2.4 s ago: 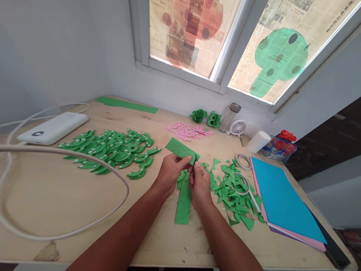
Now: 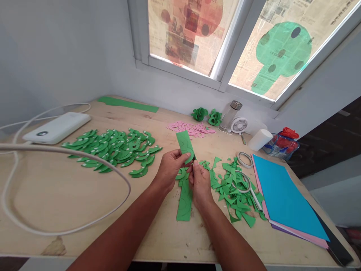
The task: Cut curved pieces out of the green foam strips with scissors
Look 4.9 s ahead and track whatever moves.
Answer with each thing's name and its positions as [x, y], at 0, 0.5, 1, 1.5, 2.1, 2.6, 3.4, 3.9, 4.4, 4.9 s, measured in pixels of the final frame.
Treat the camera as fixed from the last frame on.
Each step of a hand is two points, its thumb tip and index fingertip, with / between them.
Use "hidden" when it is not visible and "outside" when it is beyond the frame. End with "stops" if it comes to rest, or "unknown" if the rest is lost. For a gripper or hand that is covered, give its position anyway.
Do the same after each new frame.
left hand: [195, 155]/[193, 157] [195, 155]/[193, 158] [196, 156]/[193, 158] [196, 155]/[191, 159] [195, 155]/[191, 159] [195, 155]/[191, 161] [195, 156]/[190, 161] [194, 155]/[188, 161] stops

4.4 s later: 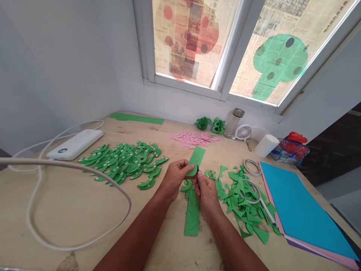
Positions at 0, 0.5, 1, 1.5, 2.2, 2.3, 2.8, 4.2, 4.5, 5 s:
small dark scissors: [197, 175] [197, 175] [197, 176] [197, 175] [196, 176] [197, 175] [196, 175] [207, 179] [207, 179] [221, 172]
left hand: [198, 165]/[193, 172] [199, 167]/[193, 173] [197, 165]/[192, 172] [197, 164]/[193, 172] [197, 163]/[192, 171] [197, 163]/[192, 170] [197, 163]/[192, 170] [199, 167]/[194, 171] [200, 170]/[192, 173] [195, 165]/[188, 163]
right hand: [199, 171]/[194, 185] [199, 170]/[193, 185] [198, 171]/[193, 184] [198, 171]/[194, 185] [198, 172]/[194, 186] [198, 172]/[194, 186] [198, 172]/[194, 186] [209, 169]/[204, 185] [209, 168]/[205, 183] [211, 168]/[210, 169]

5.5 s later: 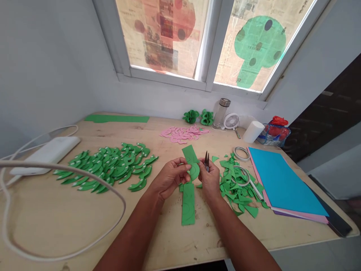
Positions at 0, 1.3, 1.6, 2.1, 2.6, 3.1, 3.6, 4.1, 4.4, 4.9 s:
green foam strip: [192, 162] [188, 159] [183, 166] [189, 167] [193, 167] [186, 160] [183, 159] [180, 162] [179, 162] [182, 168]
small dark scissors: [207, 162] [201, 164] [197, 173] [204, 163] [204, 163] [206, 158] [202, 166] [196, 166] [195, 167] [194, 168]
left hand: [194, 167]/[188, 167] [183, 155]/[185, 161] [185, 156]/[185, 168] [192, 168]/[191, 169] [200, 173]/[199, 172] [189, 163]/[188, 164] [185, 163]/[184, 163] [182, 163]/[182, 166] [180, 164]/[180, 167] [185, 169]/[184, 171]
right hand: [198, 161]/[196, 164] [192, 166]/[192, 169] [186, 175]/[187, 179] [195, 164]/[195, 168] [195, 166]/[196, 167] [205, 159]/[202, 151] [202, 163]/[196, 163] [196, 170]/[191, 170] [195, 170]/[191, 173] [192, 172]/[188, 176]

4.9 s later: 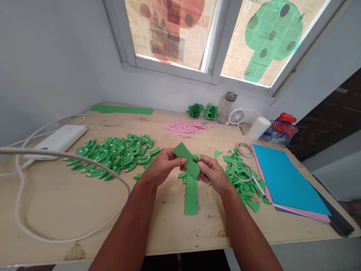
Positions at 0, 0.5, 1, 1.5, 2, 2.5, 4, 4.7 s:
green foam strip: [187, 160] [189, 156] stops
small dark scissors: [198, 161] [199, 161] [200, 167] [199, 171] [200, 174] [199, 173] [198, 172] [198, 170]
left hand: [190, 161]/[188, 163] [194, 158]/[192, 160] [193, 156]/[191, 158] [193, 157]/[192, 158] [194, 158]/[190, 159] [192, 157]/[190, 158] [193, 156]/[190, 160] [192, 153]/[190, 156]
right hand: [197, 164]/[191, 168] [195, 160]/[191, 162] [196, 159]/[192, 163] [194, 159]/[192, 164] stops

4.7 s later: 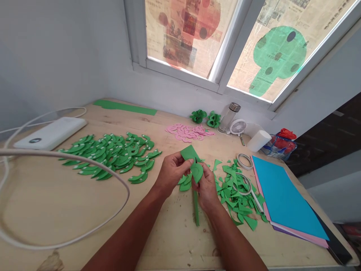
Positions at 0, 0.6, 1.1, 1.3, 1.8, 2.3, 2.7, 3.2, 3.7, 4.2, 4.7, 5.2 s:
green foam strip: [193, 161] [193, 162] [192, 163] [192, 163] [192, 162] [192, 163] [190, 163] [188, 164] [186, 164] [187, 165] stops
small dark scissors: [199, 179] [200, 173] [199, 171] [199, 169] [198, 166] [197, 165] [195, 166] stops

